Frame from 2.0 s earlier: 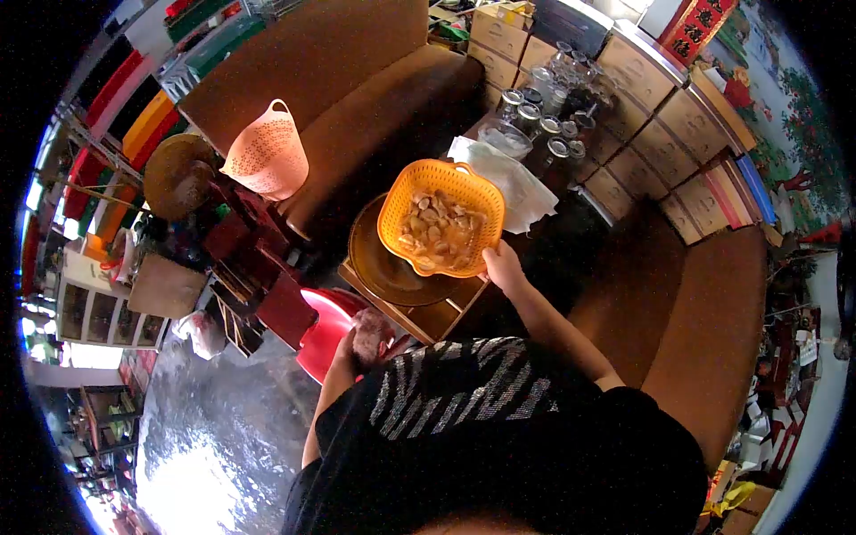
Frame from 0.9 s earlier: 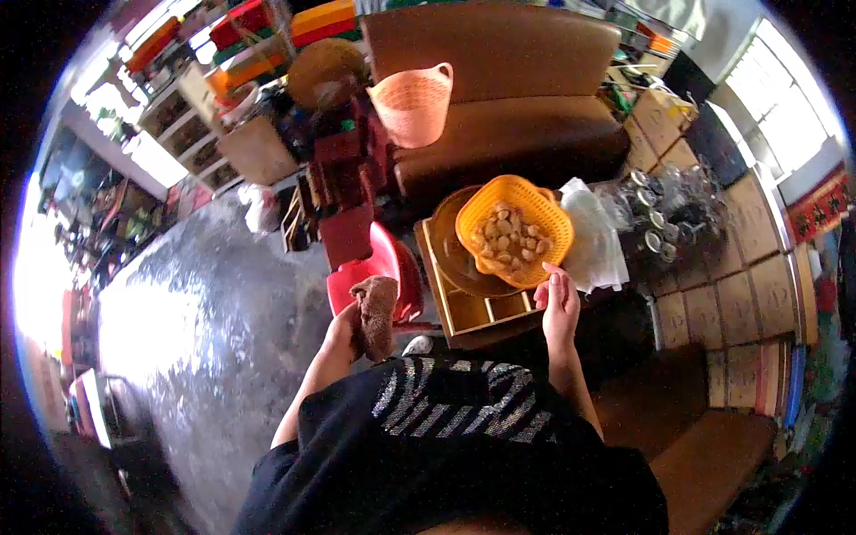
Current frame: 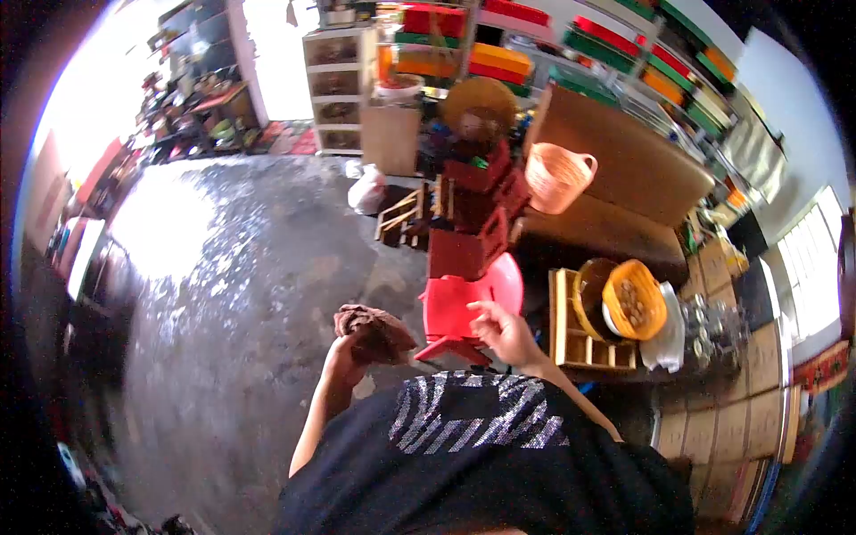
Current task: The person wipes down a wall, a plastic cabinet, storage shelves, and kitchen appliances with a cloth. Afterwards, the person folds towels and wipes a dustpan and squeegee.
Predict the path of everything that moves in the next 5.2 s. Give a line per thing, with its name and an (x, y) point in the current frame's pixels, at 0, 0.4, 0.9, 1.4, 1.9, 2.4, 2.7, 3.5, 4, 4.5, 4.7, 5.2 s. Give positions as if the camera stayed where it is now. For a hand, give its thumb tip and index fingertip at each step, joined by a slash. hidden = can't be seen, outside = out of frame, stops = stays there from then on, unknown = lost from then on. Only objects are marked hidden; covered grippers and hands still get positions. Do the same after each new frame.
pinkish-brown cloth: (374, 334) (294, 355) (239, 348) (234, 239) (208, 218) (182, 164) (193, 145) (137, 155) (122, 157) (97, 174) (102, 168) (111, 151)
left hand: (359, 331)/(369, 321) (292, 365)/(296, 344) (250, 376)/(249, 347) (208, 261)/(215, 253) (158, 281)/(163, 279) (122, 217)/(128, 217) (125, 201)/(130, 202) (104, 203)/(106, 202) (94, 209)/(96, 209) (85, 222)/(86, 223) (80, 209)/(82, 209) (85, 192)/(88, 191)
right hand: (474, 328)/(471, 303) (331, 382)/(311, 338) (254, 371)/(221, 344) (238, 235)/(235, 238) (212, 212)/(210, 216) (183, 161)/(183, 162) (195, 140)/(195, 142) (139, 147)/(137, 153) (124, 147)/(122, 155) (99, 165)/(97, 172) (104, 159)/(102, 166) (113, 143)/(113, 148)

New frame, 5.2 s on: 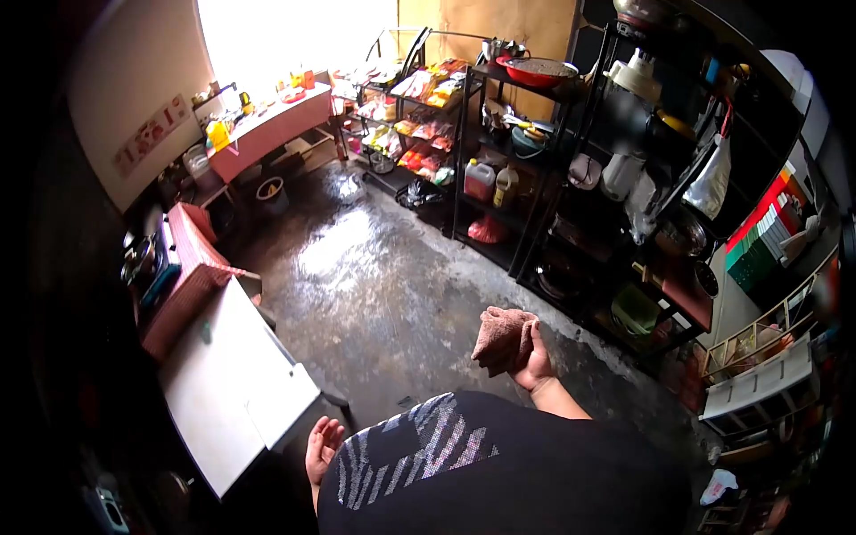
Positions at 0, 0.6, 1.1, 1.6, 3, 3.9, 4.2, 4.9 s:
pinkish-brown cloth: (503, 338) (426, 211) (457, 180) (478, 64) (485, 65) (478, 65) stops
left hand: (314, 435)/(323, 420) (284, 309)/(293, 301) (322, 187)/(330, 190) (364, 135)/(371, 141) (425, 82)/(434, 79) (459, 69)/(467, 59) stops
right hand: (539, 323)/(506, 317) (450, 195)/(429, 200) (470, 173)/(470, 173) (473, 71)/(477, 68) (478, 65)/(478, 63) (471, 73)/(472, 64) (475, 62)/(477, 54) (475, 72)/(477, 61)

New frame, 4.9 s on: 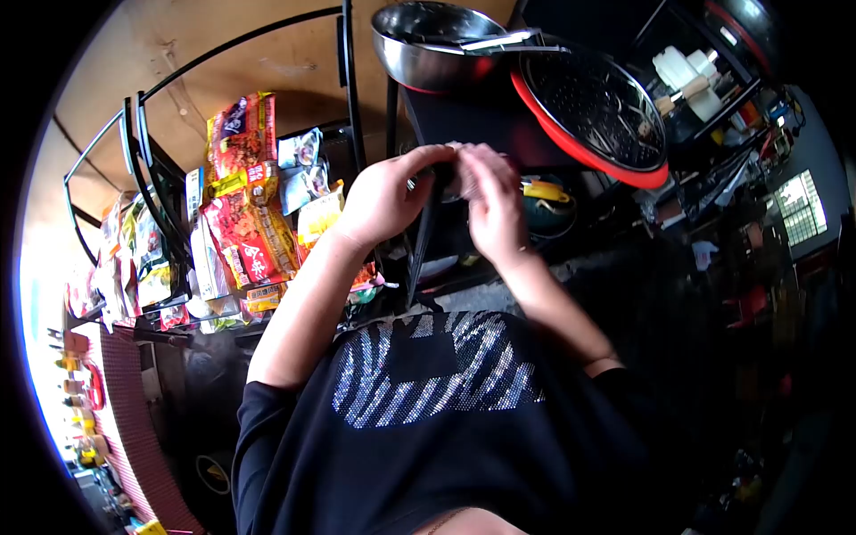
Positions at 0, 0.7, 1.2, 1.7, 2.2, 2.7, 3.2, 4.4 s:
pinkish-brown cloth: (471, 169) (427, 242) (427, 255) (418, 259) (416, 274) (405, 291) (417, 303) (479, 271)
left hand: (430, 181)/(447, 152) (414, 175)/(448, 149) (422, 179)/(448, 151) (407, 249)/(416, 203) (409, 379)/(404, 361) (399, 361)/(398, 348) (388, 335)/(390, 327) (417, 288)/(412, 284)
right hand: (482, 187)/(475, 150) (416, 262)/(414, 243) (421, 277)/(414, 260) (417, 269)/(410, 262) (413, 287)/(403, 279) (405, 302)/(397, 296) (417, 312)/(413, 310) (472, 278)/(475, 271)

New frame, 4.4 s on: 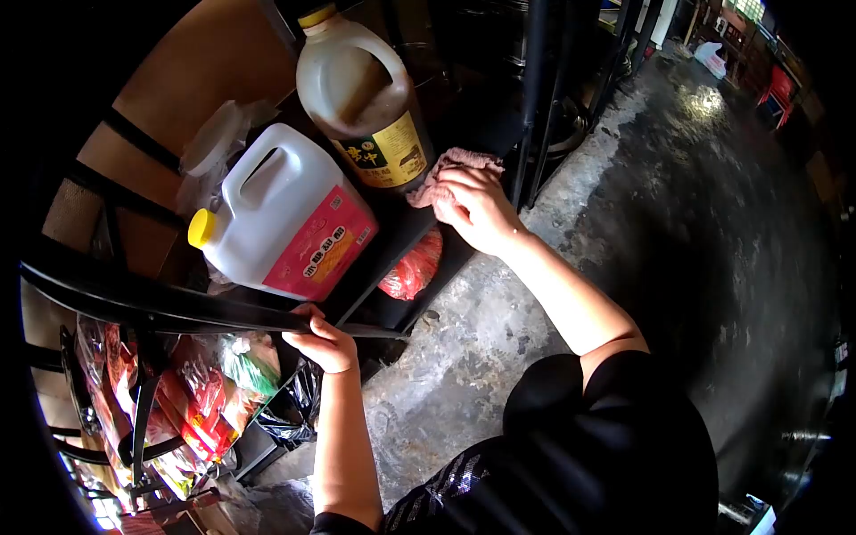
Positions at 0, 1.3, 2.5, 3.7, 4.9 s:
pinkish-brown cloth: (449, 175) (498, 119) (475, 148) (376, 357) (287, 388)
left hand: (314, 315)/(305, 311) (312, 317)/(304, 315) (315, 317)/(306, 313) (320, 338)/(295, 327) (260, 441)/(240, 423)
right hand: (443, 202)/(441, 186) (479, 139)/(478, 133) (461, 172)/(469, 148) (375, 351)/(370, 338) (299, 408)/(296, 409)

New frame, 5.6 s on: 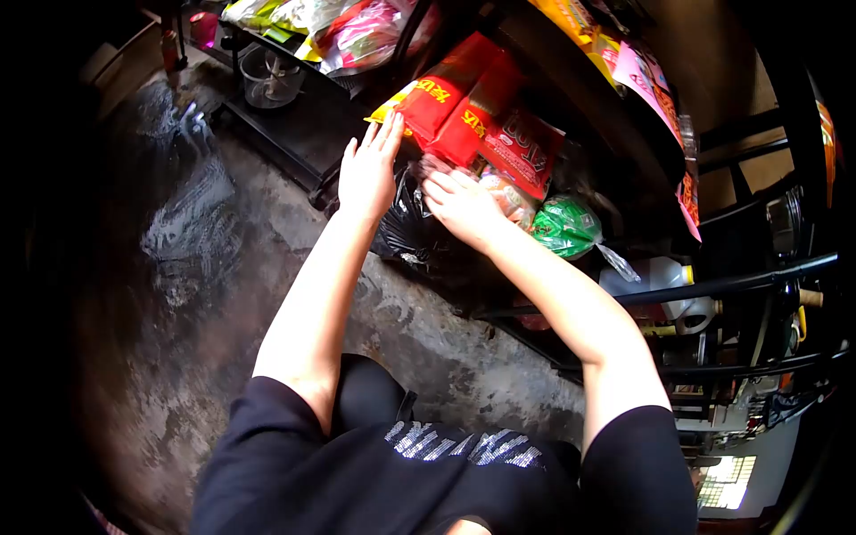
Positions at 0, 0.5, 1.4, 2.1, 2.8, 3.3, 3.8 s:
pinkish-brown cloth: (437, 174) (448, 200) (467, 250) (639, 181) (655, 203) (697, 253) (650, 172)
left hand: (382, 159)/(398, 116) (370, 152)/(376, 110) (419, 154)/(387, 130) (422, 165)/(390, 132) (428, 178)/(399, 140) (483, 133)/(489, 80) (601, 117)/(661, 108)
right hand: (441, 209)/(435, 196) (513, 295)/(516, 283) (468, 248)/(473, 237) (634, 204)/(637, 189) (652, 227)/(653, 211) (684, 273)/(700, 258) (632, 181)/(637, 178)

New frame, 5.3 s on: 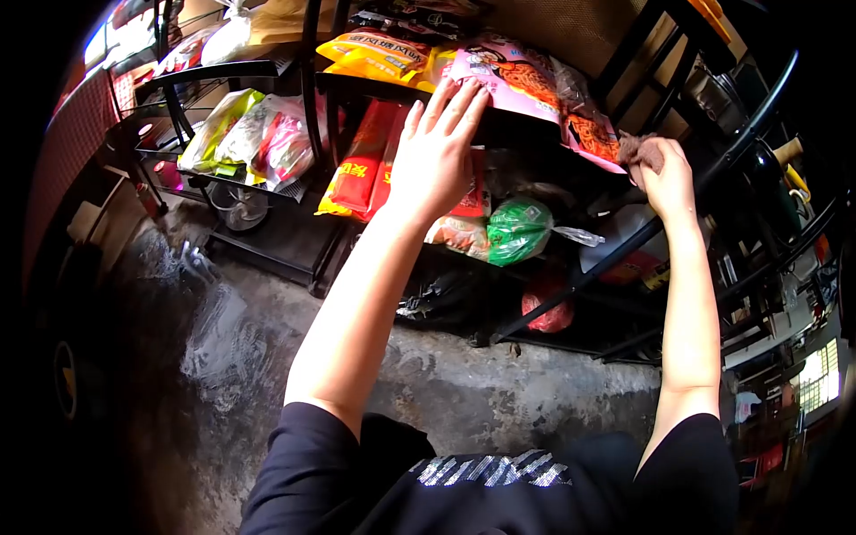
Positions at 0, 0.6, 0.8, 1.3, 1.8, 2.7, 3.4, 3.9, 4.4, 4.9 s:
pinkish-brown cloth: (638, 152) (645, 236) (595, 275) (624, 306) (686, 337) (681, 322) (646, 333) (596, 336) (578, 332) (550, 342)
left hand: (460, 145)/(483, 91) (467, 247)/(484, 210) (500, 271)/(527, 239) (602, 295)/(624, 262) (611, 265)/(608, 256) (608, 264)/(600, 255) (592, 256)/(583, 242) (599, 259)/(587, 245) (602, 262)/(586, 246) (621, 273)/(602, 260)
right hand: (646, 159)/(651, 142) (636, 244)/(648, 232) (593, 285)/(596, 275) (624, 312)/(625, 302) (685, 332)/(684, 330) (676, 322)/(694, 324) (636, 338)/(650, 336) (597, 332)/(598, 329) (584, 334)/(591, 332) (549, 343)/(550, 344)

